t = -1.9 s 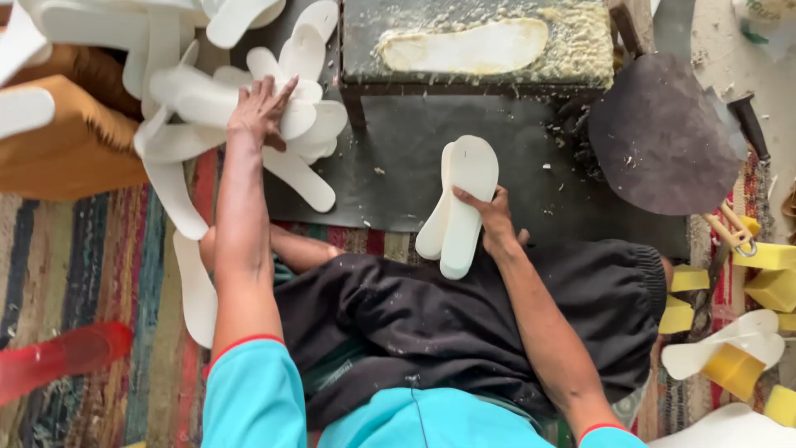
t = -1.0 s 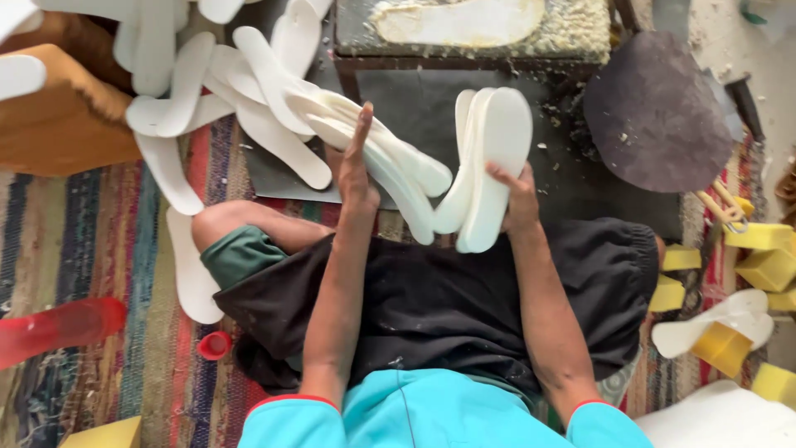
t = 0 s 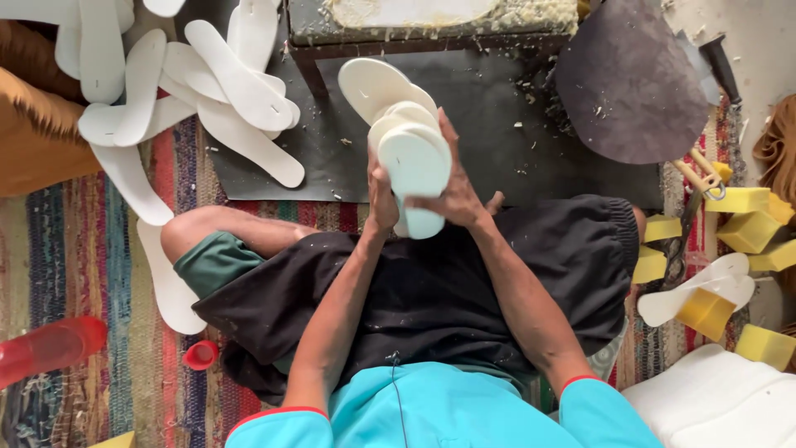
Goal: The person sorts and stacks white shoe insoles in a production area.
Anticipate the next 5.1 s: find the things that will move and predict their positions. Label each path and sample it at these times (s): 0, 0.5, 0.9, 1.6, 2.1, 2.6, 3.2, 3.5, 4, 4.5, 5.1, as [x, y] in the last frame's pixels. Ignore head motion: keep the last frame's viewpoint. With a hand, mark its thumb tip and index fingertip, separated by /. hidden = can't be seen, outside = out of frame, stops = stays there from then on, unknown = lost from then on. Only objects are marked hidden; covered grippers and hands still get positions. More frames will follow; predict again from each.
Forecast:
stack of white insoles: [414, 162] [428, 140] [416, 144] [426, 153] [428, 138] [428, 136] [424, 136] [431, 141] [455, 97] [467, 103] [467, 103]
stack of white insoles: [240, 77] [240, 77] [240, 77] [240, 77] [240, 77] [240, 77] [240, 77] [240, 77] [230, 69] [200, 79] [359, 153]
white insole: [249, 141] [249, 141] [249, 141] [249, 141] [249, 141] [249, 141] [249, 141] [249, 141] [249, 141] [291, 99] [316, 154]
left hand: [379, 174]/[395, 132] [385, 165]/[324, 73] [378, 188]/[353, 94] [385, 188]/[403, 130] [404, 198]/[390, 99] [403, 187]/[387, 94] [404, 170]/[389, 100] [391, 164]/[366, 101] [242, 99]/[273, 48] [252, 108]/[248, 72] [392, 149]/[378, 102]
right hand: [402, 202]/[440, 119] [423, 176]/[416, 100] [456, 183]/[475, 105] [441, 192]/[459, 104] [449, 191]/[470, 105] [444, 192]/[468, 100] [438, 170]/[458, 108] [463, 166]/[474, 113] [498, 100]/[505, 128] [481, 91]/[500, 92] [416, 163]/[423, 158]

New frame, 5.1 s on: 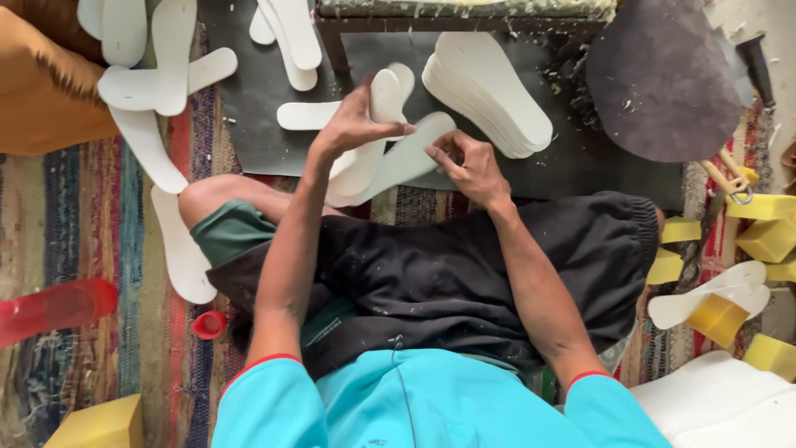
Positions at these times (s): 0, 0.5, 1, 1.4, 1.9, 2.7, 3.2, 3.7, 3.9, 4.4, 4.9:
stack of white insoles: [371, 137] [347, 152] [380, 155] [379, 155] [385, 153] [434, 143] [428, 141] [414, 141] stops
white insole: [317, 116] [317, 116] [317, 116] [317, 116] [317, 116] [317, 116] [303, 61] hidden hidden hidden hidden
few white insoles: [290, 35] [290, 35] [290, 35] [290, 35] [290, 35] [290, 35] [290, 35] outside outside outside hidden
left hand: [405, 135]/[393, 86] [285, 105]/[330, 68] [368, 117]/[399, 133] [363, 107]/[401, 126] [357, 109]/[398, 114] [392, 149]/[407, 119] [332, 120]/[322, 115] [311, 30]/[261, 34] [276, 23]/[260, 9] [289, 18]/outside [392, 119]/[370, 86]
right hand: [429, 150]/[437, 145] [410, 188]/[466, 132] [429, 162]/[460, 132] [426, 190]/[393, 176] [406, 179]/[398, 172] [435, 137]/[439, 121] [438, 131]/[423, 116] [427, 130]/[420, 128] [425, 140]/[420, 135] [419, 153]/[422, 130] [422, 135]/[412, 133]

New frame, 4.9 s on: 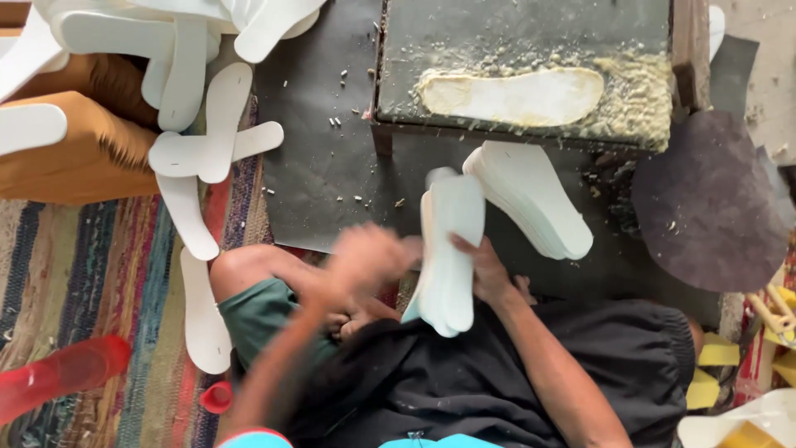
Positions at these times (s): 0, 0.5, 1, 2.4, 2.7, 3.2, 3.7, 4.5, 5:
stack of white insoles: [448, 253] [432, 261] [426, 257] [460, 247] [443, 267] [430, 235] [418, 237] [422, 232] [418, 241]
few white insoles: hidden [299, 24] [323, 73] hidden hidden hidden hidden hidden hidden
left hand: [423, 225]/[404, 186] [304, 51]/outside [319, 86]/[308, 61] [463, 324]/[450, 305] [407, 287]/[392, 226] [402, 268]/[392, 202] [376, 218]/[377, 204] [369, 227]/[364, 228] [390, 266]/[393, 207]
right hand: [450, 238]/[438, 229] [419, 261]/[433, 235] [420, 258]/[432, 229] [449, 266]/[482, 222] [421, 288]/[427, 228] [452, 273]/[468, 217] [444, 278]/[460, 221] [448, 258]/[464, 217] [442, 276]/[445, 225]

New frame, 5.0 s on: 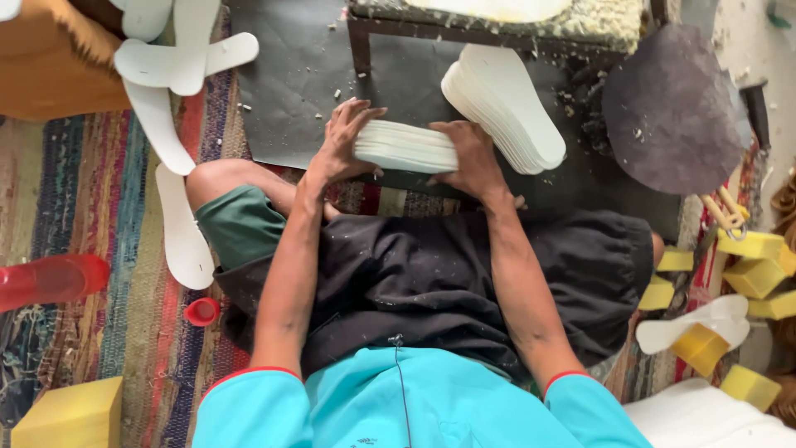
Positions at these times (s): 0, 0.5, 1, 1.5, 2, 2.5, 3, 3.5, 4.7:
stack of white insoles: [405, 147] [398, 146] [400, 120] [433, 134] [444, 131] [441, 136] [442, 155] [430, 128] [459, 127]
white insole: [152, 118] [152, 118] [144, 125] [408, 114] hidden hidden hidden hidden hidden
white insole: [192, 37] [192, 37] [192, 37] [192, 37] [192, 37] [205, 28] [409, 111] [410, 114] hidden
white insole: [185, 60] [185, 60] [185, 60] [185, 60] [185, 60] [199, 61] [438, 128] [445, 187] [466, 137]
left hand: [377, 176]/[381, 109] [321, 113]/[313, 92] [162, 162]/[145, 152] [417, 193]/[428, 153] [357, 126]/[344, 85] [210, 70]/[163, 86] [385, 146]/[386, 119] [431, 216]/[463, 175] [366, 104]/[325, 106]
right hand: [429, 184]/[433, 128] [420, 172]/[437, 133] [411, 155]/[434, 131] [442, 129]/[426, 133] [434, 127]/[425, 131] [429, 135]/[425, 140] [440, 141]/[426, 138] [439, 170]/[432, 150] [461, 139]/[439, 120]

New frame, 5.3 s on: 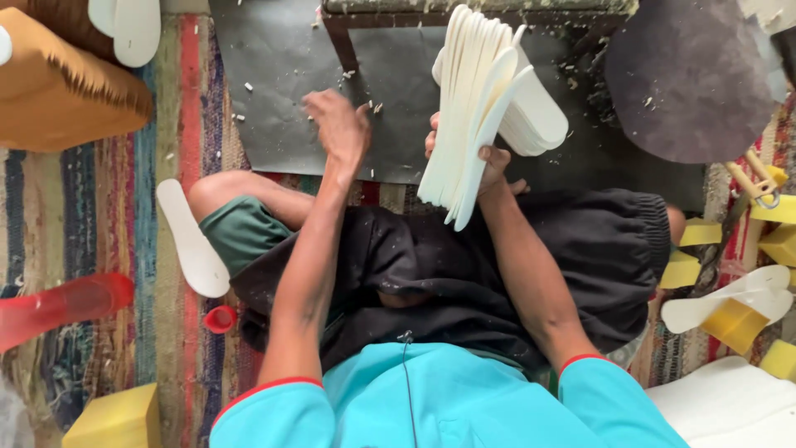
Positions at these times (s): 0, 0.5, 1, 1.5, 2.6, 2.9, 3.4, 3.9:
stack of white insoles: [470, 118] [471, 119] [455, 125] [415, 139] [364, 197] [391, 155] [395, 156] [399, 157]
left hand: [379, 109]/[343, 102] [412, 123]/[399, 116] [400, 125]/[396, 127] [338, 138]/[333, 138] [337, 181]/[351, 155] [253, 59]/outside outside outside
right hand: [483, 153]/[438, 119] [483, 161]/[440, 125] [470, 164]/[426, 130] [433, 167]/[405, 133] [384, 197]/[364, 162] [389, 177]/[402, 129] [394, 179]/[396, 133] [397, 174]/[402, 141]

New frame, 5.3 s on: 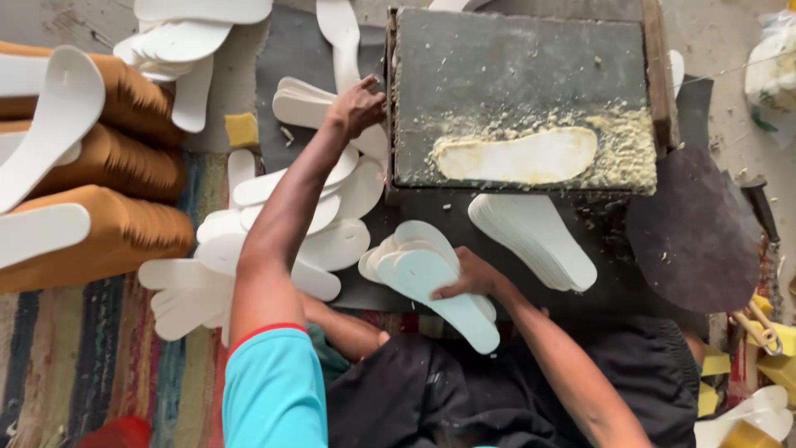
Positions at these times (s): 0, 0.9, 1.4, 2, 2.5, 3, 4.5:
stack of white insoles: [429, 281] [434, 262] [429, 281] [443, 317] [436, 267] [431, 279] [436, 276]
white insole: [338, 35] [338, 35] [331, 18] [258, 14] [247, 10] [234, 6] hidden
loose bunch of white insoles: [180, 31] [180, 31] [180, 31] [180, 31] [180, 31] [180, 31] [233, 80]
left hand: [364, 121]/[375, 118] outside outside outside outside outside [225, 129]/[233, 114]
right hand: [438, 298]/[431, 275] [436, 274]/[432, 241] [438, 294]/[428, 251] [462, 325]/[458, 322] [444, 276]/[437, 237] [440, 281]/[441, 249] [439, 286]/[438, 257]

